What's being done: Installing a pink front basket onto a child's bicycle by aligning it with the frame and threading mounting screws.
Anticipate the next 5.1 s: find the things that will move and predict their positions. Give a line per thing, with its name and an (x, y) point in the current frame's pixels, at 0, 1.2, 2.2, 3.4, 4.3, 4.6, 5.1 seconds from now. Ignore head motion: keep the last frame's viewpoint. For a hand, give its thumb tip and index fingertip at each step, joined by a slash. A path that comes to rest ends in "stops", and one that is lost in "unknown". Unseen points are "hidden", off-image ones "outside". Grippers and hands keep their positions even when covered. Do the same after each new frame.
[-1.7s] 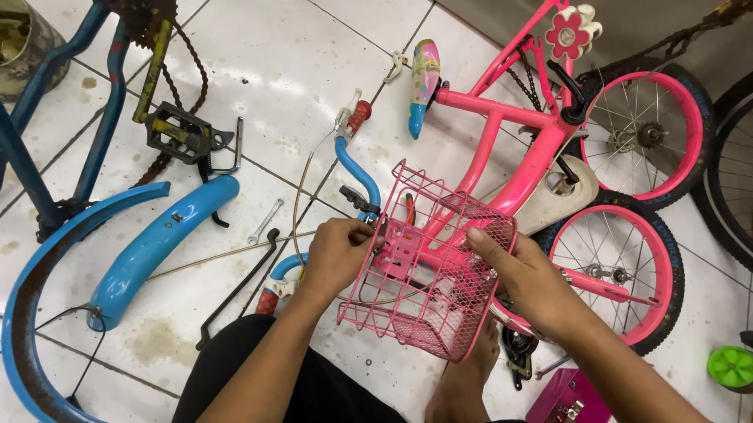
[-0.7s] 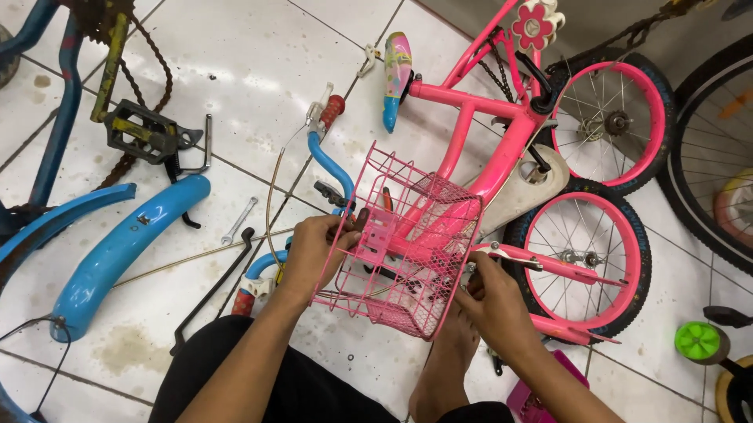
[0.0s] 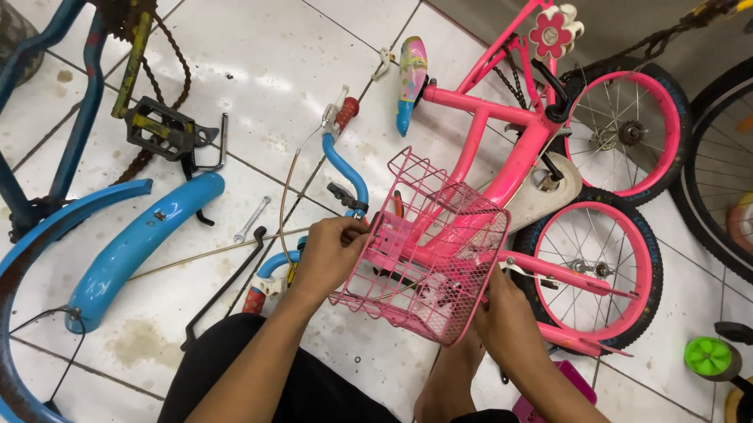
right hand: (475, 299)/(473, 263) (448, 275)/(457, 243) (452, 263)/(453, 236) (454, 259)/(462, 230) (455, 265)/(463, 237) (454, 268)/(463, 238) (450, 268)/(459, 234)

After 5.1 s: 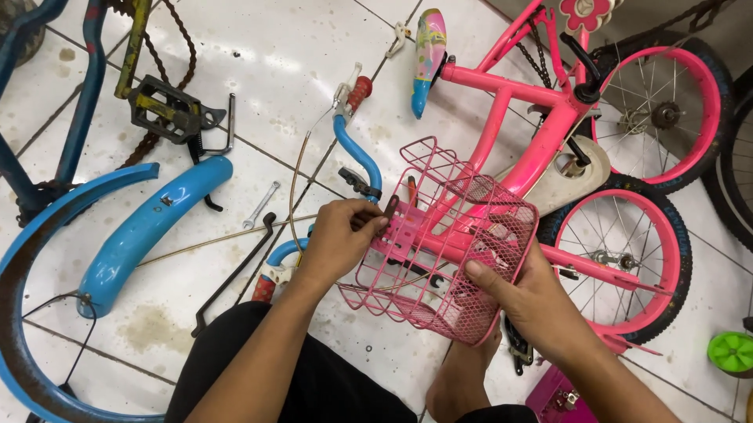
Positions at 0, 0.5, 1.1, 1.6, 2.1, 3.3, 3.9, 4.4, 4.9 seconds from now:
pink wire basket: (442, 244) (441, 245) (441, 245) (441, 244) (442, 244) (441, 241) (446, 242) (435, 240) (416, 237)
dark slotted metal plate: (388, 211) (385, 208) (383, 206) (390, 223) (390, 222) (390, 222) (393, 224) (392, 226) (403, 231)
left hand: (385, 220)/(388, 217) (383, 218)/(386, 212) (379, 216)/(382, 190) (384, 227)/(396, 207) (385, 232)/(390, 214) (380, 230)/(394, 213) (388, 229)/(397, 211) (388, 231)/(396, 211) (394, 231)/(393, 217)
right hand: (469, 262)/(479, 226) (469, 265)/(480, 225) (468, 263)/(477, 222) (467, 262)/(480, 224) (469, 261)/(480, 227) (468, 260)/(480, 218) (499, 273)/(503, 234) (529, 273)/(515, 281) (542, 387)/(526, 382)

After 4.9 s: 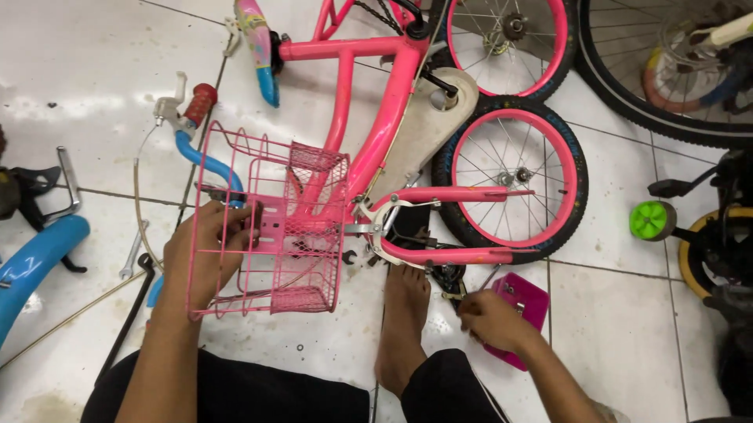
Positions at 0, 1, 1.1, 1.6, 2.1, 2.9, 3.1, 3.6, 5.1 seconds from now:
pink wire basket: (271, 224) (267, 226) (268, 225) (270, 225) (274, 221) (264, 226) (267, 225) (225, 236) (225, 236)
dark slotted metal plate: (256, 223) (259, 222) (260, 222) (259, 222) (255, 220) (250, 224) (251, 224) (217, 237) (217, 237)
small mounting screw with nut: hidden hidden (446, 273) (425, 276) (354, 293) (364, 282) (367, 279) (375, 270) (328, 286)
left hand: (253, 226)/(255, 212) (259, 232)/(256, 209) (260, 231)/(257, 208) (259, 231)/(261, 210) (253, 238)/(255, 220) (253, 231)/(257, 208) (250, 233)/(257, 212) (147, 215)/(156, 205) (307, 310)/(308, 299)
right hand: (467, 319)/(456, 319) (435, 275)/(446, 278) (442, 278)/(446, 277) (426, 268)/(424, 267) (355, 289)/(348, 284) (343, 292)/(334, 274) (350, 293)/(339, 274) (380, 272)/(374, 262) (354, 287)/(350, 266)

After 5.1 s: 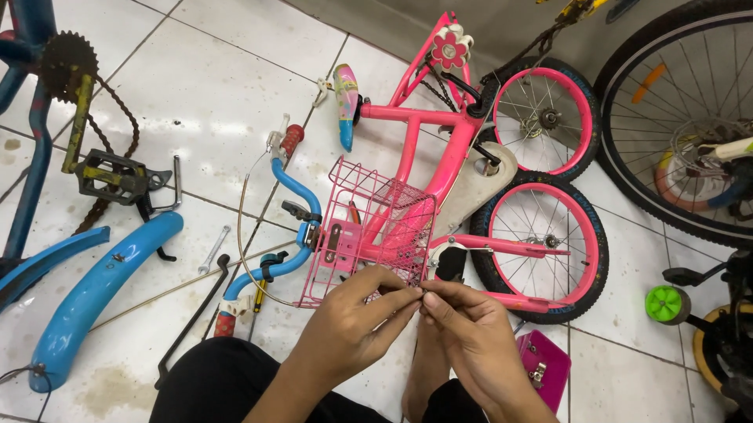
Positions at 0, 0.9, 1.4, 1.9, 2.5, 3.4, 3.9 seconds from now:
left hand: (416, 301)/(420, 292) (403, 303)/(417, 285) (400, 303)/(415, 284) (405, 304)/(420, 273) (401, 300)/(411, 281) (394, 293)/(400, 288) (386, 295)/(405, 291)
right hand: (430, 300)/(425, 283) (417, 304)/(414, 288) stops

